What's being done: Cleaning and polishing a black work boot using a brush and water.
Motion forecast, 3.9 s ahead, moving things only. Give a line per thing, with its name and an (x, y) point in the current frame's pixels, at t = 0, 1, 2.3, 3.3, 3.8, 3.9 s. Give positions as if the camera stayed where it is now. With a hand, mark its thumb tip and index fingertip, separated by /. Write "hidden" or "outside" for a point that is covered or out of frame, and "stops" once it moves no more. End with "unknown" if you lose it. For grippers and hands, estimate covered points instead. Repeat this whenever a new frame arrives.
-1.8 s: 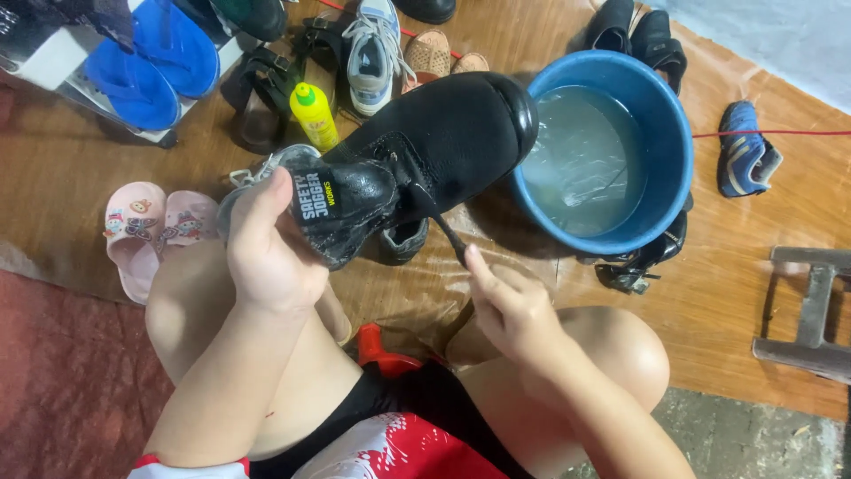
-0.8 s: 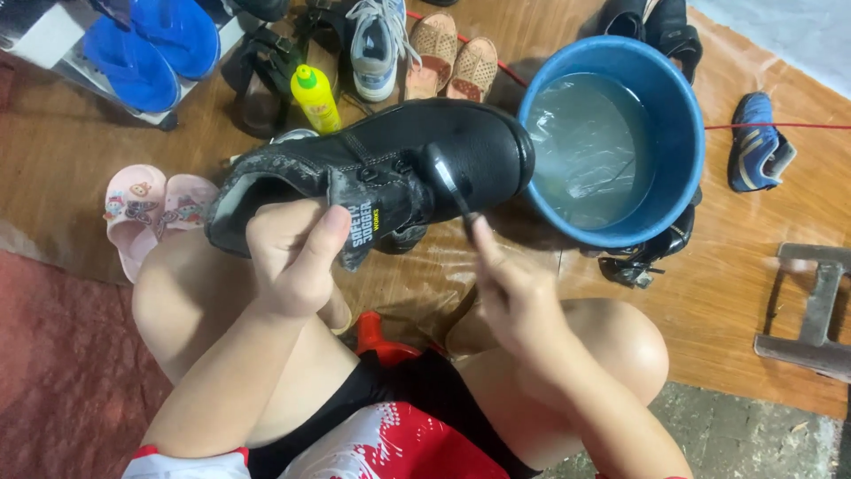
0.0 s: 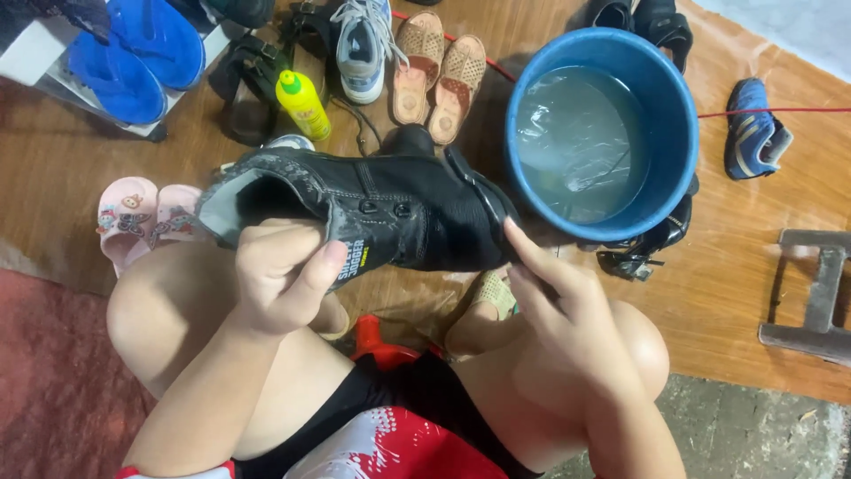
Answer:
black work boot: (362, 213) (370, 249) (371, 263) (370, 273) (372, 263) (374, 267)
small black brush: (489, 202) (538, 221) (432, 284) (449, 300) (453, 293) (441, 299)
left hand: (341, 235)/(314, 287) (349, 304)/(318, 327) (355, 319)/(319, 345) (333, 315)/(294, 330) stops
right hand: (517, 280)/(505, 227) (565, 272)/(554, 231) (488, 318)/(457, 285) (515, 336)/(479, 306) (513, 337)/(480, 301) (503, 339)/(467, 305)

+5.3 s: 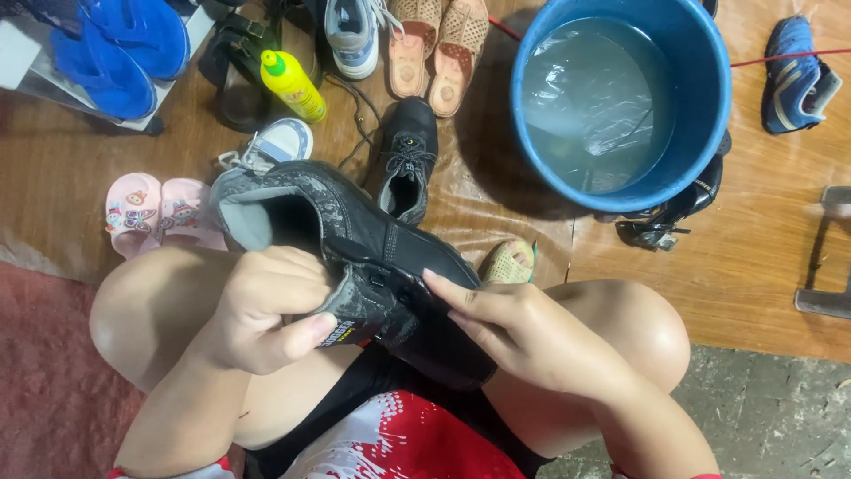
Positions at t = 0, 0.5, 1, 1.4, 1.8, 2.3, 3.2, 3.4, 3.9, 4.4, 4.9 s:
black work boot: (356, 269) (348, 255) (300, 231) (302, 209) (312, 213) (316, 211) (322, 214) (320, 215) (329, 225) (392, 217) (370, 239)
small black brush: (396, 270) (458, 232) (615, 177) (591, 173) (585, 169) (592, 171) (579, 182) (578, 183) (573, 185) (565, 189) (565, 189)
left hand: (334, 311)/(295, 328) (341, 271)/(297, 304) (296, 231)/(268, 272) (280, 214)/(253, 249) (282, 210)/(273, 242) (293, 218)/(272, 248) (298, 222)/(268, 243) (300, 223)/(270, 246) (339, 227)/(338, 227) (414, 217)/(407, 247) (411, 253)/(391, 257)
right hand: (460, 322)/(425, 276) (509, 288)/(476, 239) (628, 205)/(609, 209) (607, 197)/(601, 201) (598, 186)/(584, 180) (585, 188)/(584, 194) (586, 164)/(588, 170) (586, 163)/(589, 168) (486, 184)/(503, 163) (413, 251)/(398, 195) (407, 243)/(393, 217)

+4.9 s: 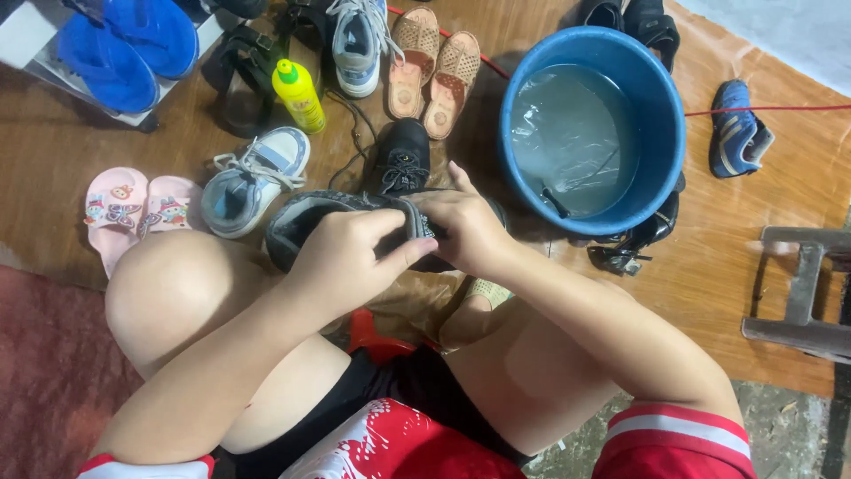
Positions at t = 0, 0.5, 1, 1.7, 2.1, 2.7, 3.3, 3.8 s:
black work boot: (383, 229) (399, 194) (346, 227) (349, 230) (353, 241) (368, 248) (376, 259) (358, 243)
left hand: (428, 238)/(406, 243) (412, 201)/(390, 180) (387, 224)/(350, 232) (382, 244)/(354, 254) (388, 260)/(356, 278) (399, 287)/(359, 299) (421, 314)/(375, 319) (369, 268)/(345, 293)
right hand: (412, 240)/(402, 213) (435, 208)/(451, 196) (420, 268)/(414, 178) (410, 277)/(412, 196) (428, 305)/(419, 200) (436, 294)/(409, 223) (402, 282)/(428, 267) (427, 294)/(413, 204)

